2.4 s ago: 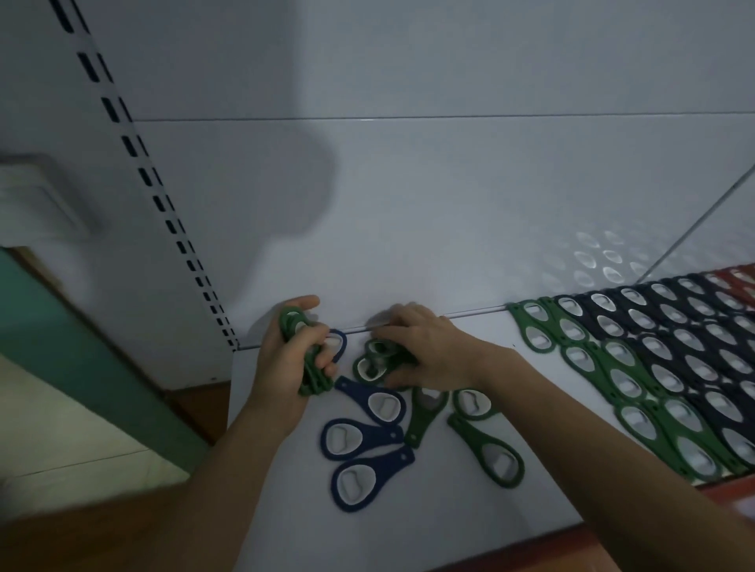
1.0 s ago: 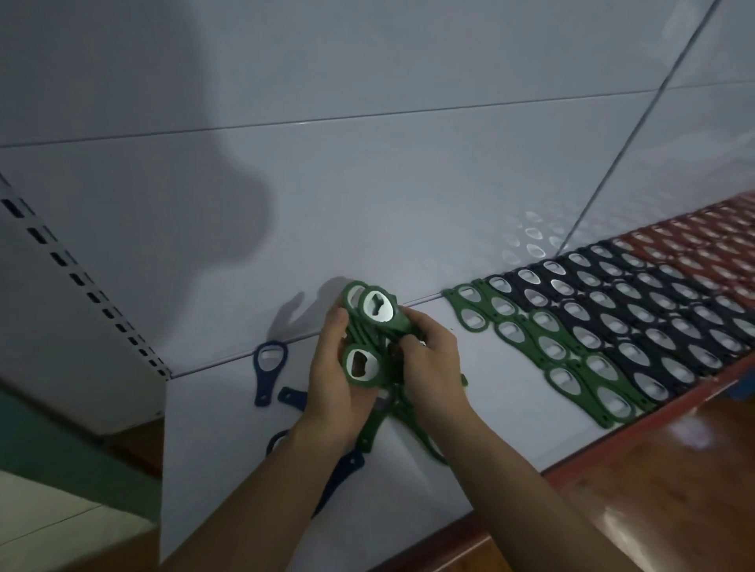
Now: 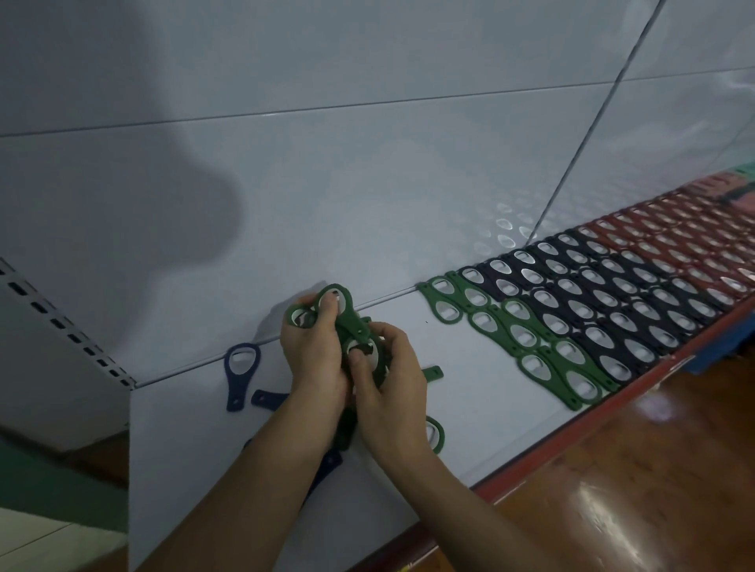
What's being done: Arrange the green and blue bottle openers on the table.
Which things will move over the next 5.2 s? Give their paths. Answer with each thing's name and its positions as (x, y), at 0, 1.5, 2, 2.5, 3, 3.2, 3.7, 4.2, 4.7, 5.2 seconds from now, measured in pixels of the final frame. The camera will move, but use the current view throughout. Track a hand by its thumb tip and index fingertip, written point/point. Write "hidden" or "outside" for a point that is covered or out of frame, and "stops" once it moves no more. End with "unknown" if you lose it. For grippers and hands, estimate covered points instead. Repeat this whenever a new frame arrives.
bunch of green bottle openers: (346, 334) (443, 318) (442, 325) (443, 327) (439, 315) (450, 326) (458, 345) (456, 334) (477, 344) (479, 347)
green bottle opener: hidden (484, 352) (467, 350) (475, 339) (480, 344) (482, 346) (486, 351) stops
green bottle opener: hidden hidden hidden hidden hidden hidden (540, 306) (541, 351) (535, 404) (534, 402)
left hand: (333, 300)/(326, 297) (440, 328)/(458, 294) (442, 335)/(455, 302) (443, 337)/(452, 306) (464, 285)/(465, 290) (486, 293)/(484, 300) (473, 315)/(475, 309) (482, 323)/(472, 341) (495, 351)/(476, 335) (494, 356)/(481, 342)
right hand: (354, 351)/(366, 327) (497, 340)/(499, 332) (482, 363)/(473, 357) (489, 352)/(482, 353) (464, 315)/(486, 293) (471, 321)/(488, 292) (548, 325)/(550, 305) (549, 343)/(560, 317) (538, 393)/(524, 371) (540, 408)/(519, 387)

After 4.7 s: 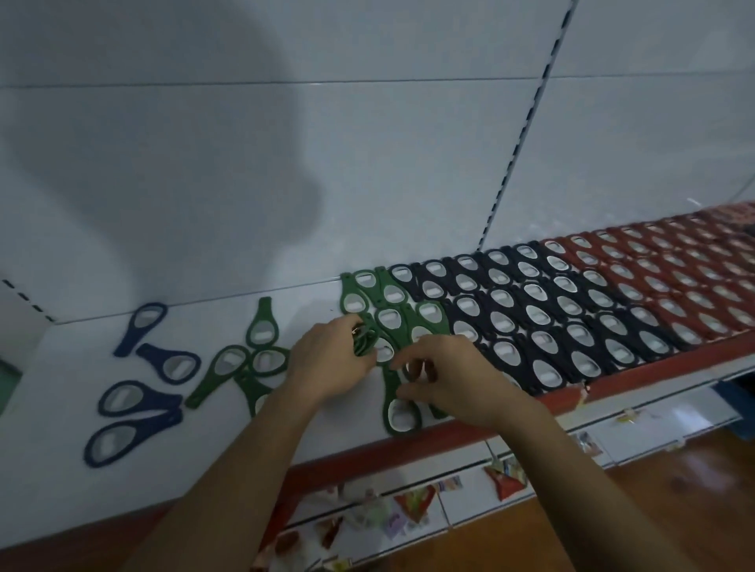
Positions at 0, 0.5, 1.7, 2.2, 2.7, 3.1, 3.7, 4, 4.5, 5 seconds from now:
bunch of green bottle openers: (363, 337) (363, 340) (284, 316) (280, 320) (275, 329) (277, 324) (291, 336) (293, 336) (298, 322) (286, 332)
green bottle opener: hidden hidden (337, 281) (331, 295) (321, 303) (329, 296) stops
green bottle opener: hidden hidden hidden hidden hidden hidden (357, 302) (348, 339) stops
left hand: (378, 346)/(367, 329) (376, 352)/(369, 336) (301, 296)/(307, 286) (294, 310)/(300, 303) (284, 306)/(293, 298) (292, 299)/(299, 292) (303, 303)/(318, 308) (306, 303)/(322, 310) (308, 322)/(328, 297) (296, 311)/(303, 289)
right hand: (398, 393)/(391, 369) (397, 409)/(384, 384) (340, 299)/(340, 284) (342, 271)/(330, 277) (328, 306)/(307, 296) (334, 287)/(314, 273) (363, 275)/(356, 275) (343, 309)/(332, 303) (346, 365)/(341, 337) (333, 324)/(327, 304)

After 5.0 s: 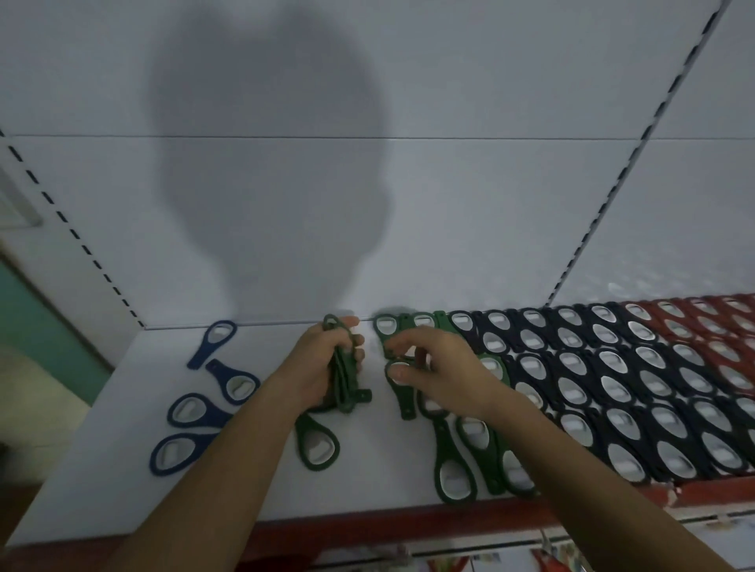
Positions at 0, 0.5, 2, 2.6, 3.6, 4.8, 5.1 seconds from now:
bunch of green bottle openers: (341, 368) (356, 367) (387, 432) (388, 429) (342, 382) (314, 368) (270, 332)
green bottle opener: (357, 396) (357, 396) (357, 396) (357, 396) (357, 396) (309, 370) hidden
green bottle opener: hidden (380, 330) (414, 451) stops
left hand: (353, 348)/(362, 326) (358, 329)/(370, 328) (422, 468)/(417, 420) (418, 459)/(414, 412) (360, 398)/(356, 374) (327, 378)/(320, 364) (279, 309)/(290, 308)
right hand: (389, 369)/(386, 347) (403, 344)/(401, 334) (432, 390)/(419, 364) (430, 391)/(414, 363) (378, 304)/(370, 297) (364, 348)/(374, 343) (331, 348)/(309, 327)

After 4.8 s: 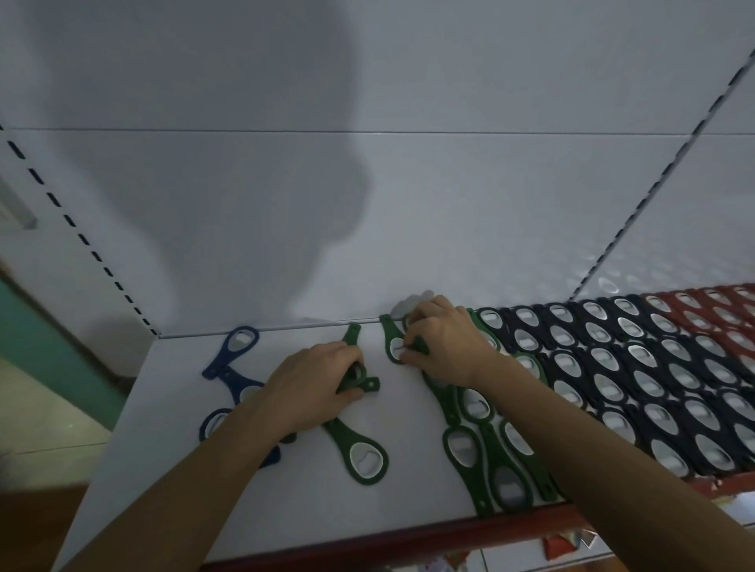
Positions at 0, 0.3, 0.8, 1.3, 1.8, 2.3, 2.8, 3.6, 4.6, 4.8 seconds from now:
bunch of green bottle openers: (352, 375) (308, 341) (338, 399) (340, 375) (358, 367) (397, 360) (400, 357) (409, 389) (365, 416) (363, 418)
green bottle opener: (352, 336) (343, 357) (343, 354) (399, 328) (430, 400) stops
green bottle opener: hidden hidden hidden hidden hidden hidden hidden hidden (436, 413) (444, 444)
left hand: (367, 386)/(357, 371) (316, 316)/(327, 314) (349, 444)/(365, 406) (362, 387)/(372, 376) (373, 362)/(372, 349) (399, 367)/(406, 347) (398, 363)/(405, 344) (428, 395)/(421, 370) (394, 373)/(403, 383) (396, 382)/(402, 389)
right hand: (399, 351)/(407, 345) (365, 352)/(340, 331) (355, 359)/(343, 342) (405, 329)/(408, 312) (413, 373)/(404, 353) (461, 363)/(444, 353) (459, 366)/(443, 359) (449, 377)/(439, 362) (444, 404)/(436, 401) (445, 420)/(440, 405)

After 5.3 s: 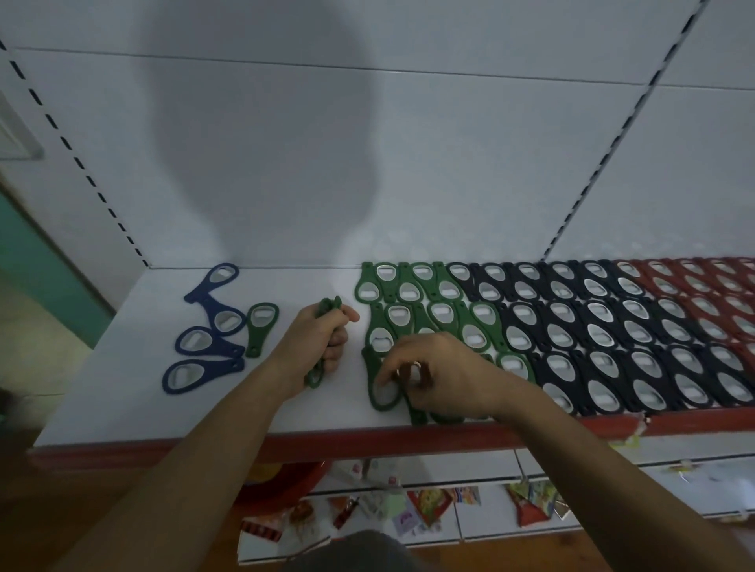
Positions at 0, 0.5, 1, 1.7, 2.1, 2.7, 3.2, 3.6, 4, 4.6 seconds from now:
bunch of green bottle openers: (321, 340) (321, 342) (322, 341) (292, 309) (292, 292) (294, 282) (290, 268) (311, 284) (320, 296) (318, 293)
green bottle opener: (381, 382) (380, 395) (388, 400) stops
green bottle opener: hidden hidden hidden (354, 287) (352, 259) (347, 282) stops
green bottle opener: hidden hidden hidden hidden hidden hidden (323, 282) (344, 285) (341, 332) (349, 318)
left hand: (343, 321)/(354, 320) (344, 323)/(355, 321) (342, 325)/(356, 320) (317, 282)/(324, 297) (299, 282)/(307, 264) (294, 258)/(302, 252) (314, 262)/(315, 257) (321, 278)/(328, 273) (333, 293)/(343, 284) (330, 298)/(341, 276)
right hand: (414, 388)/(382, 382) (377, 401)/(363, 386) (378, 404)/(369, 386) (370, 267)/(369, 263) (354, 251)/(350, 242) (339, 291)/(329, 277) (332, 281)/(327, 264) (363, 291)/(365, 286) (361, 334)/(347, 326) (346, 325)/(342, 319)

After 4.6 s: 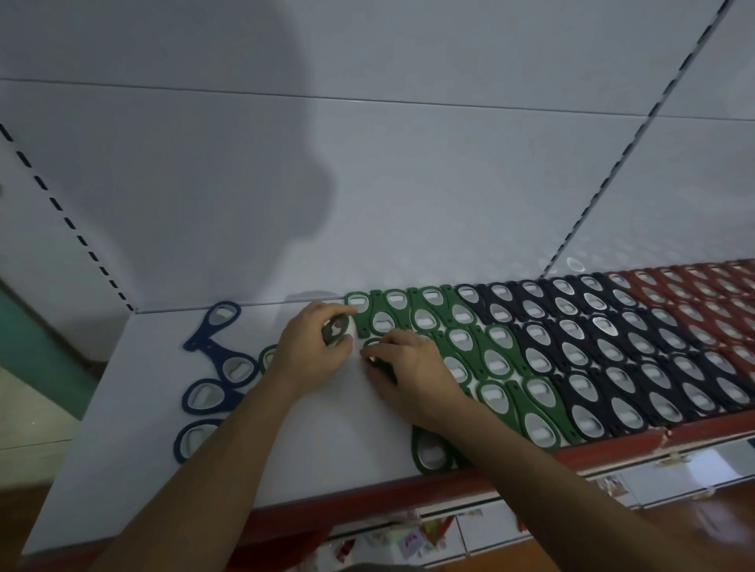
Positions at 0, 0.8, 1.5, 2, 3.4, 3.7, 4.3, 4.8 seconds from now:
blue bottle opener: (231, 363) (231, 363) (231, 363) (231, 363) (236, 367) (251, 354) (272, 332) (286, 322)
blue bottle opener: (212, 397) (212, 397) (212, 397) (212, 397) (236, 398) hidden hidden hidden
blue bottle opener: (198, 440) (198, 440) (198, 440) (198, 440) (242, 418) (255, 391) hidden hidden
green bottle opener: (268, 359) (268, 359) (268, 359) (268, 359) (269, 376) (313, 341) (305, 340) (330, 310)
green bottle opener: hidden (378, 353) (384, 413) (377, 433) (398, 431) stops
left hand: (348, 335)/(357, 309) (370, 340)/(365, 328) (381, 419)/(385, 411) (383, 409)/(370, 395) (246, 391)/(229, 353) (260, 364)/(240, 354) (269, 337)/(253, 327) (280, 334)/(253, 343)
right hand: (369, 363)/(363, 356) (396, 333)/(389, 313) (431, 331)/(414, 351) (442, 333)/(426, 350) (303, 381)/(277, 371) (335, 335)/(315, 327) (321, 341)/(310, 327) (338, 306)/(345, 303)

